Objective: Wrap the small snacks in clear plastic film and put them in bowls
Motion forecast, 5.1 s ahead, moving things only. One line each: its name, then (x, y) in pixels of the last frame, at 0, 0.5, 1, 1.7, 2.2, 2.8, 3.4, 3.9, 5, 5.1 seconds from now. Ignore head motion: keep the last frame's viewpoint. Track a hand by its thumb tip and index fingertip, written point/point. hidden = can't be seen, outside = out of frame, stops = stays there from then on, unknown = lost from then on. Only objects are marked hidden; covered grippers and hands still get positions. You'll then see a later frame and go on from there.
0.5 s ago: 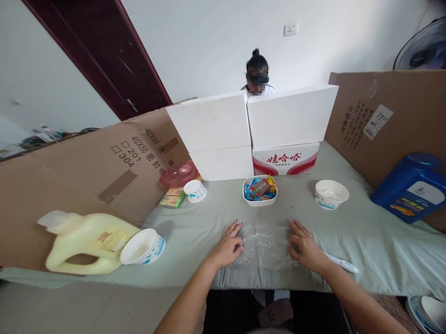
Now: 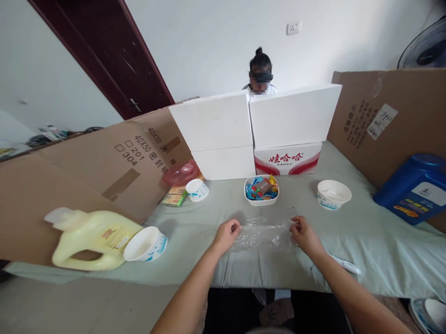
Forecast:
clear plastic film: (265, 236) (266, 237) (267, 237) (270, 237) (266, 237) (271, 238) (274, 237) (271, 241) (265, 237) (265, 238)
left hand: (239, 228)/(240, 230) (239, 229)/(239, 217) (278, 250)/(276, 229) (243, 258)/(251, 254) (236, 232)/(238, 232) (247, 229)/(247, 223) (248, 237)/(243, 223) (285, 260)/(289, 260) (257, 227)/(255, 226) (261, 229)/(261, 227)
right hand: (293, 226)/(289, 221) (293, 227)/(291, 219) (296, 223)/(292, 216) (295, 258)/(290, 244) (296, 232)/(295, 235) (293, 231)/(292, 225) (300, 235)/(298, 227) (293, 235)/(287, 235) (272, 244)/(270, 232) (272, 243)/(270, 232)

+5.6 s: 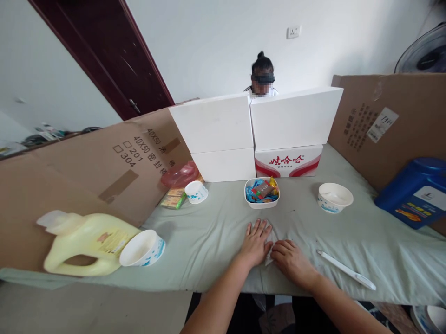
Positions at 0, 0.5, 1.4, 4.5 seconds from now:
clear plastic film: (269, 249) (264, 240) (268, 245) hidden
small white paper bowl with blue print: (196, 192) (196, 192) (196, 192) (125, 246)
left hand: (271, 243)/(272, 227) (262, 249)/(269, 239) (257, 246)/(261, 241) (135, 253)/(124, 246)
right hand: (276, 261)/(272, 260) (266, 248)/(263, 249) (276, 233)/(273, 229) (266, 265)/(263, 270)

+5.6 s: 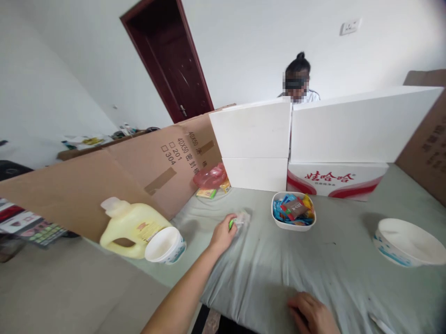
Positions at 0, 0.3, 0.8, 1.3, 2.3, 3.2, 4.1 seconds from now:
green and yellow snack packet: (238, 223) (293, 281) (299, 284) (297, 285) (295, 285) (296, 285) (297, 291)
clear plastic film: (240, 222) (295, 281) (299, 280) (298, 285) (295, 282) (295, 271) (293, 289)
left hand: (235, 224)/(236, 217) (275, 265)/(274, 254) (301, 302)/(311, 291) (291, 297)/(300, 290) (238, 264)/(238, 264) (279, 270)/(282, 254) (298, 323)/(306, 308)
right hand: (293, 306)/(288, 308) (320, 295)/(317, 279) (315, 307)/(307, 290) outside/(390, 332) (369, 323)/(359, 308) (318, 283)/(309, 265) unknown

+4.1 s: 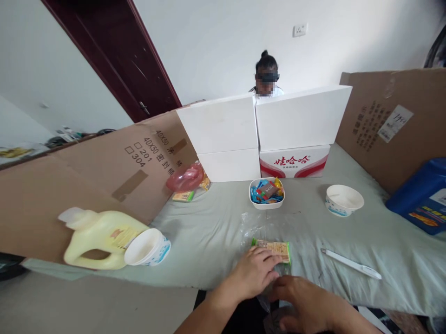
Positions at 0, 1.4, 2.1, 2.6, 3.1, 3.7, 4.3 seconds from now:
green and yellow snack packet: (272, 251) (278, 280) (255, 180) (253, 184) stops
clear plastic film: (268, 250) (265, 252) (260, 256) (260, 259) (268, 255) (273, 261) (275, 249)
left hand: (273, 272)/(278, 261) (267, 276)/(279, 269) (254, 183)/(253, 178) (259, 216)/(264, 214) (241, 262)/(243, 244) (237, 254)/(239, 256) (246, 238)/(245, 226)

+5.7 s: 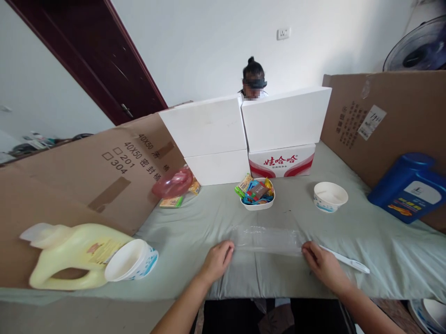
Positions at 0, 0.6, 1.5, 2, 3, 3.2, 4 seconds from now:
left hand: (231, 249)/(235, 249) (239, 228)/(236, 229) (269, 248)/(266, 232) (285, 270)/(291, 268) (262, 248)/(264, 242) (266, 265)/(263, 239) (259, 243)/(262, 244)
right hand: (303, 249)/(301, 252) (301, 237)/(300, 238) (303, 239)/(296, 233) (298, 241)/(291, 239) (277, 265)/(271, 255) (279, 279)/(270, 267) (273, 249)/(271, 244)

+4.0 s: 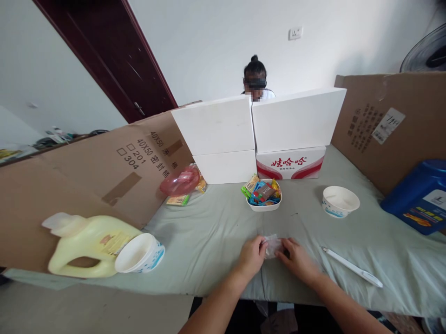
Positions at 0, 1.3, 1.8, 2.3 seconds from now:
white tub of colorful snacks: (264, 195) (264, 195) (264, 195) (270, 203)
right hand: (279, 251)/(276, 247) (331, 198)/(332, 195) (305, 199)/(304, 198) (286, 221)/(287, 220)

